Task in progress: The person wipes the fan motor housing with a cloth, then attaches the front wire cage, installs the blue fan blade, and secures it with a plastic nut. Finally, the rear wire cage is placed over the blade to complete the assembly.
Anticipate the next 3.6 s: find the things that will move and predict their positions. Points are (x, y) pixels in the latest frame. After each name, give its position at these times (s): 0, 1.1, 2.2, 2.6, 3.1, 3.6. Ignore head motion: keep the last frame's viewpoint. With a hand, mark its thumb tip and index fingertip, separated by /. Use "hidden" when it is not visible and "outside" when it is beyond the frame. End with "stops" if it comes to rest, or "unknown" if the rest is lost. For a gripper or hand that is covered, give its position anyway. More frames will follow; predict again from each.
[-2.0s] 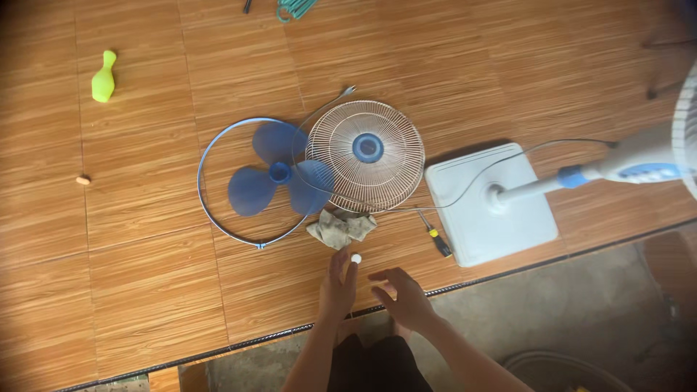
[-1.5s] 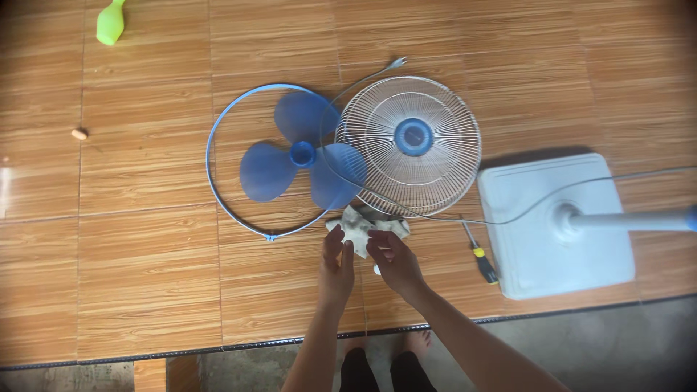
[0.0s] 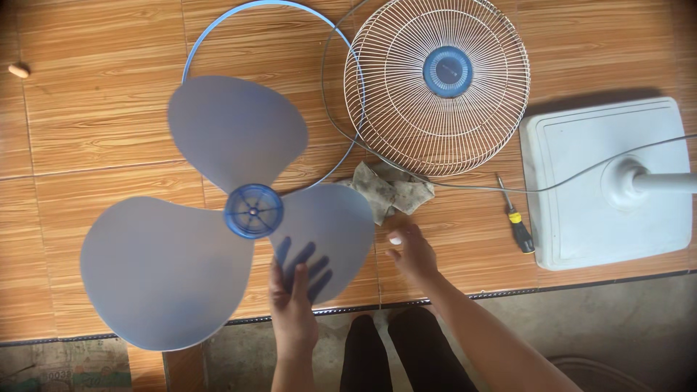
blue three-blade fan propeller: (254, 211) (567, 324) hidden hidden hidden hidden
left hand: (300, 264)/(288, 239) outside unknown

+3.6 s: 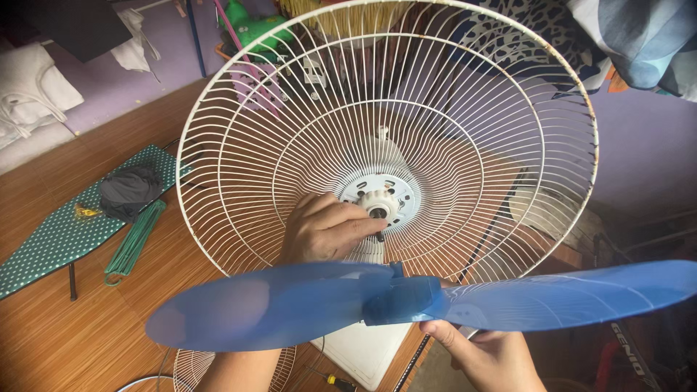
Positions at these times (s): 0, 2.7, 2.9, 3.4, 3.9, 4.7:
blue three-blade fan propeller: (404, 301) (392, 276) (391, 272) (395, 266) (395, 259) (391, 224)
small white plastic nut: (466, 332) (441, 309) (441, 307) (438, 306) (441, 300) (443, 275)
left hand: (382, 243)/(383, 224) (388, 13)/(448, 1) (387, 14)/(451, 2) (395, 20)/outside (275, 104)/(284, 22) (384, 239)/(359, 220)
right hand: (430, 322)/(434, 300) (407, 298)/(407, 290) (406, 295)/(408, 286) (407, 291)/(407, 272) (408, 284)/(409, 267) (414, 267)/(411, 248)

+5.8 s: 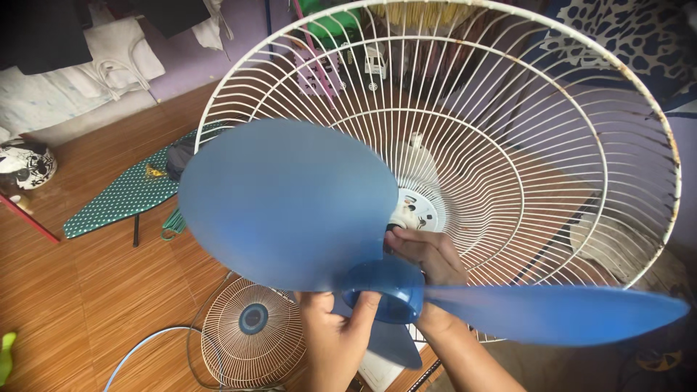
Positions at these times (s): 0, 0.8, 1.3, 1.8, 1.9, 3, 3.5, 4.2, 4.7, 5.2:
blue three-blade fan propeller: (383, 290) (391, 285) (388, 284) (381, 303) (380, 311) (371, 339) (366, 315) (375, 264) (351, 284) (433, 290)
left hand: (377, 285)/(361, 269) (385, 281)/(368, 263) (383, 284)/(374, 271) (377, 305)/(371, 286) (377, 312)/(370, 290) (365, 336)/(341, 301) (361, 315)/(356, 296) (372, 272)/(366, 265) (346, 292)/(312, 282) (444, 312)/(354, 273)
right hand: (384, 256)/(393, 239) (392, 254)/(402, 244) (395, 253)/(400, 247) (386, 284)/(407, 260) (381, 297)/(405, 266) (398, 286)/(367, 288) (443, 342)/(427, 328) (559, 232)/(535, 215) (496, 151)/(466, 148) (416, 139)/(385, 149)

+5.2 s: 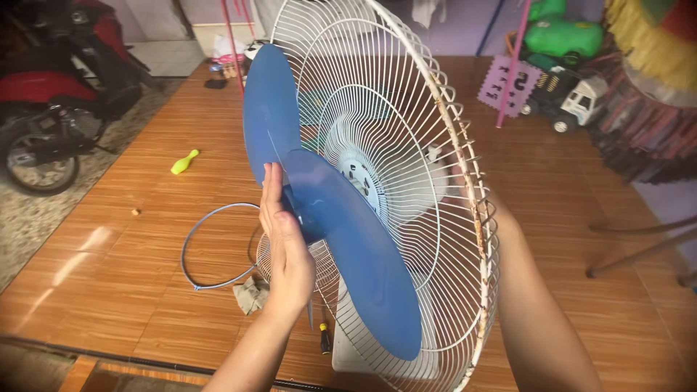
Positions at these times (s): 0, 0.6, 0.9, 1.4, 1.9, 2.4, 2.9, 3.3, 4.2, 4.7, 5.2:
blue three-blade fan propeller: (306, 212) (336, 219) (333, 220) (320, 234) (325, 230) (315, 221) (321, 204) (336, 190) (318, 178) (309, 174) (313, 172)
small white plastic nut: hidden hidden hidden hidden hidden hidden hidden (318, 289) (263, 165) (261, 163) (270, 162)
left hand: (282, 212)/(271, 164) (307, 201)/(293, 158) (313, 213)/(301, 159) (295, 231)/(297, 178) (300, 218)/(281, 168) (293, 219)/(278, 168) (278, 214)/(271, 190) (301, 202)/(298, 181) (296, 189)/(311, 174) (288, 185)/(304, 171) (291, 183)/(308, 174)
right hand: (464, 152)/(446, 152) (460, 142)/(433, 148) (461, 155)/(421, 157) (458, 160)/(405, 163) (446, 153)/(405, 156) (451, 157)/(453, 139) (477, 347)/(493, 329) (307, 306)/(303, 282) (268, 180)/(255, 159) (265, 182)/(251, 155) (273, 176)/(262, 153)

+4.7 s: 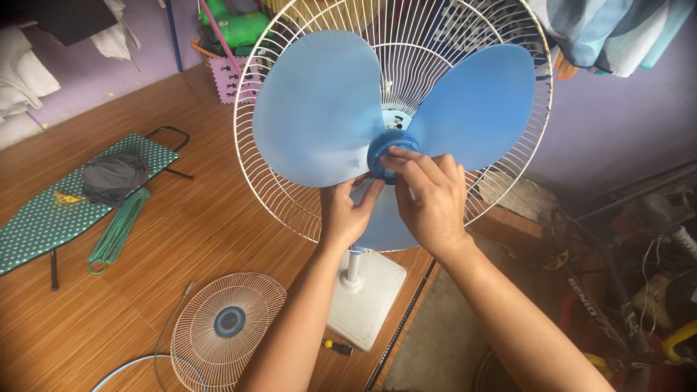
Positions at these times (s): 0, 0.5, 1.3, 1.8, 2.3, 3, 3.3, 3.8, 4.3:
right hand: (400, 176)/(388, 160) (393, 171)/(388, 153) (391, 169)/(395, 153) (388, 179)/(388, 160) (391, 177)/(398, 157) (387, 179)/(398, 159) (393, 173)/(402, 154) (390, 181)/(395, 167) (399, 175)/(398, 159)

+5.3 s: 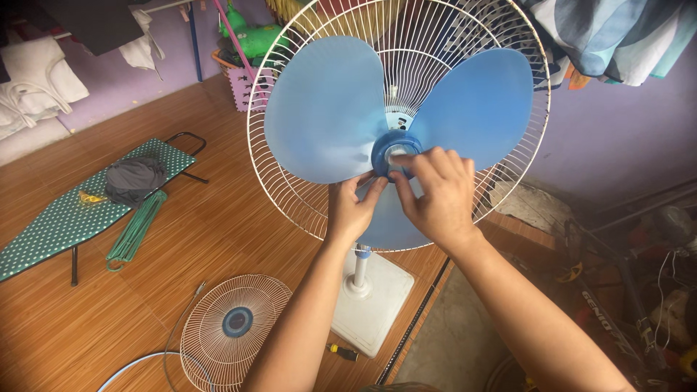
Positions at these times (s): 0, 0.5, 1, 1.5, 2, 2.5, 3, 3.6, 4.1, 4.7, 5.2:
blue three-blade fan propeller: (397, 156) (395, 156) (393, 154) (394, 155) (395, 155) (394, 155) (392, 154) (413, 151) (413, 151) (413, 151) hidden
small white plastic nut: (397, 159) (393, 158) (391, 157) (390, 159) (392, 160) (390, 159) (389, 159) (413, 152) (413, 152) hidden hidden
left hand: (385, 180)/(378, 168) (384, 180)/(379, 170) (386, 180)/(380, 171) (387, 176)/(378, 169) (388, 177)/(378, 165) (390, 178)/(379, 169) (388, 177)/(380, 168) (349, 220)/(342, 197) (293, 344)/(279, 334) (271, 389)/(260, 384) (252, 385)/(243, 385)
right hand: (396, 172)/(397, 157) (394, 170)/(399, 155) (396, 169)/(395, 147) (407, 170)/(393, 150) (408, 169)/(398, 151) (414, 166)/(400, 151) (412, 170)/(394, 155) (359, 251)/(351, 228) (328, 350)/(308, 336) (313, 380)/(301, 375) (300, 331)/(304, 332)

